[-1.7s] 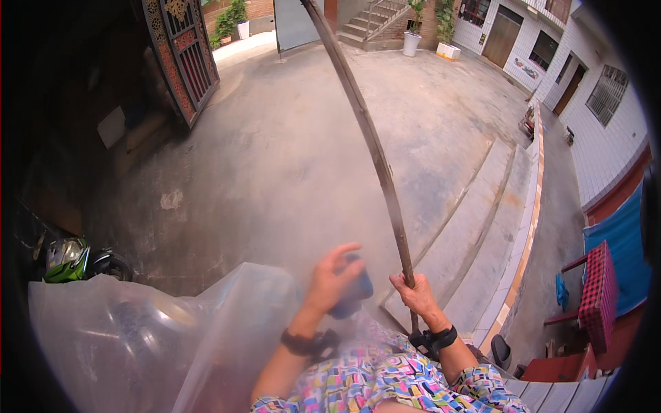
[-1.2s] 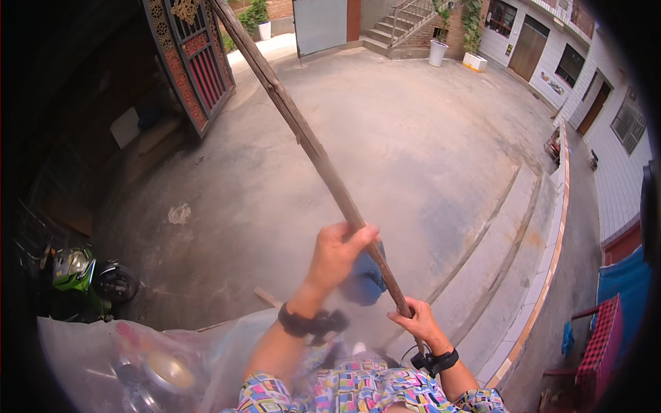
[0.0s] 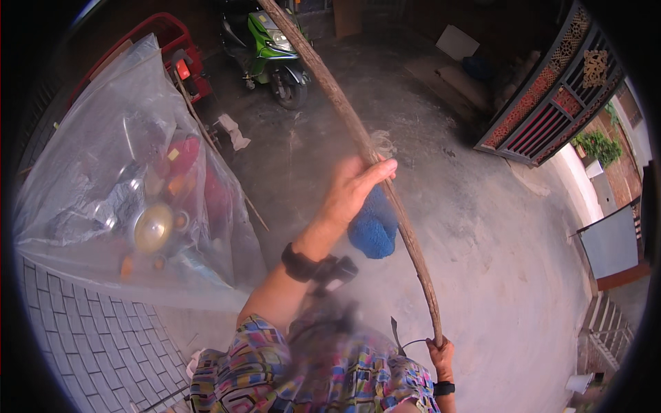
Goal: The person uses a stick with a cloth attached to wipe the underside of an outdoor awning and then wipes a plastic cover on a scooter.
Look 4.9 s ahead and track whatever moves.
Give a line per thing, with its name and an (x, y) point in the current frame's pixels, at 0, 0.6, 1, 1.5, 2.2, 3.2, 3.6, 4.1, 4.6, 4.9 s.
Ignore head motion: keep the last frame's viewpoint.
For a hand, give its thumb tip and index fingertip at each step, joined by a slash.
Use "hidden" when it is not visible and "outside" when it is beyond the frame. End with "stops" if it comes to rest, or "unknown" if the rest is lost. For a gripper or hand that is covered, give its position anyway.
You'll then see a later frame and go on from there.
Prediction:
long wooden stick: (370, 157) (277, 157) (352, 318) (362, 361) (490, 284) (452, 96) (449, 62) (444, 42) (455, 32) (463, 35)
blue cloth: (373, 225) (295, 197) (357, 340) (396, 369) (455, 315) (457, 105) (456, 71) (449, 48) (457, 36) (465, 38)
left hand: (390, 160)/(391, 168) (261, 130)/(267, 135) (290, 336)/(303, 331) (353, 365)/(361, 363) (428, 302)/(437, 302) (444, 87)/(445, 90) (445, 56)/(446, 60) (441, 37)/(442, 41) (453, 28)/(452, 30) (462, 29)/(461, 32)
right hand: (428, 340)/(434, 342) (471, 285)/(477, 279) (479, 242)/(479, 216) (487, 277)/(489, 273) (538, 258)/(541, 255) (504, 170)/(503, 169) (494, 136)/(495, 138) (476, 91)/(476, 91) (485, 91)/(485, 94) (487, 93)/(488, 96)

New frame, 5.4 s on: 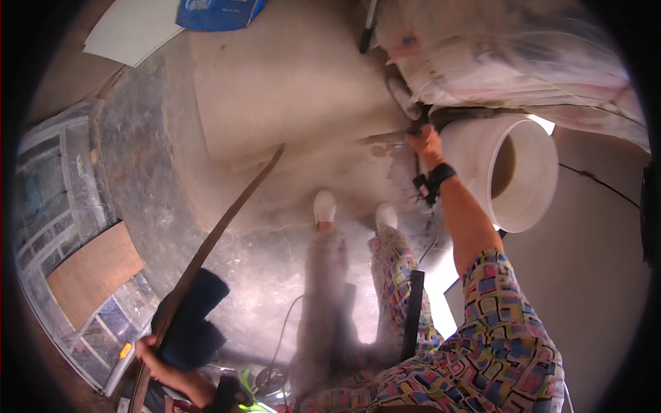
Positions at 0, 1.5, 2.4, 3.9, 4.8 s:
long wooden stick: (191, 274) (203, 405) outside outside outside
blue cloth: (192, 320) (216, 356) outside outside outside
short flat block: (390, 137) (400, 199) hidden (271, 394) outside
left hand: (141, 342)/(151, 336) (196, 362)/(202, 360) outside/(230, 412) outside outside
right hand: (408, 135)/(423, 127) (404, 224)/(398, 219) (249, 315)/(256, 299) (273, 409)/(276, 407) outside

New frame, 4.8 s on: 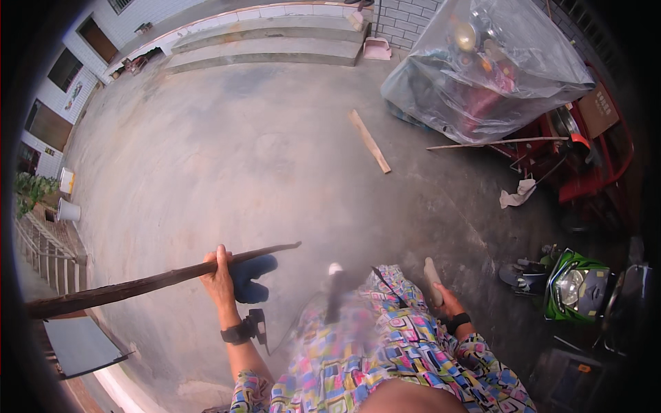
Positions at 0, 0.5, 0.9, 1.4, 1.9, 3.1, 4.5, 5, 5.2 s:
long wooden stick: (191, 273) (196, 116) (218, 58) (263, 20) (299, 26) (296, 28) (334, 0) outside outside
blue cloth: (250, 278) (243, 127) (249, 72) (284, 37) (299, 37) (307, 41) (339, 27) (359, 20) (362, 19)
short flat block: (433, 281) (399, 203) (371, 133) (366, 104) (368, 100) stops
left hand: (220, 246)/(229, 258) (226, 102)/(229, 113) (241, 52)/(241, 60) (281, 20)/(280, 28) (298, 17)/(294, 23) (306, 28)/(302, 33) (346, 15)/(340, 19) (366, 6)/(362, 10) (370, 4)/(363, 8)
right hand: (437, 281)/(433, 286) (400, 201)/(397, 213) (370, 130)/(374, 146) (364, 98)/(366, 114) (366, 98)/(368, 109) (400, 79)/(405, 81) (500, 24)/(511, 32) (502, 28)/(512, 36) (504, 29)/(516, 38)

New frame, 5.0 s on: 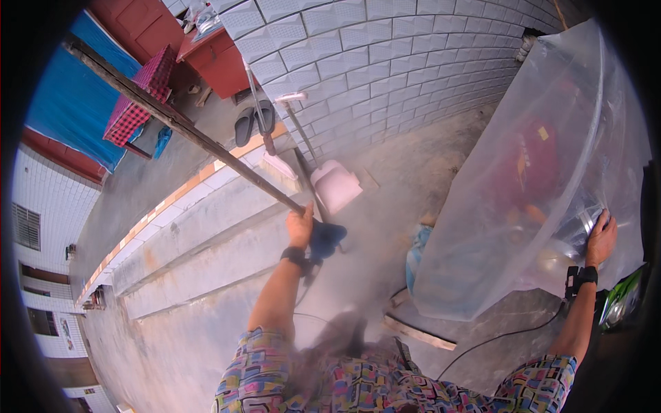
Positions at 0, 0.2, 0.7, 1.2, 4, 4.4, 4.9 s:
long wooden stick: (258, 182) (264, 160) (280, 136) (276, 156) (319, 204) stops
blue cloth: (325, 240) (324, 227) (319, 193) (306, 198) (300, 233) stops
scooter with clear plastic cover: (537, 181) (537, 181) (537, 181) (537, 181) (508, 239) (504, 236) (537, 209)
left hand: (314, 201)/(310, 209) (312, 183)/(305, 194) (302, 155)/(296, 165) (294, 165)/(284, 175) (312, 266)/(312, 267) (308, 269)/(309, 270) (347, 239)/(348, 241)

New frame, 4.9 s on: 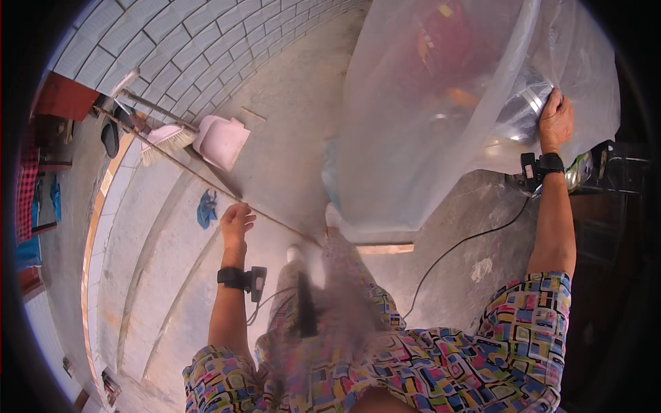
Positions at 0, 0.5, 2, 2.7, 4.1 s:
scooter with clear plastic cover: (465, 93) (483, 72) (477, 90) (471, 99) (482, 88)
left hand: (246, 202)/(249, 202) (502, 59)/(480, 19) (508, 90)/(488, 54) (466, 74)/(454, 74) (558, 98)/(559, 79)
right hand: (558, 89)/(562, 96) (554, 92)/(559, 100) (559, 100)/(562, 103) (569, 104)/(567, 110) (551, 125)/(573, 135)

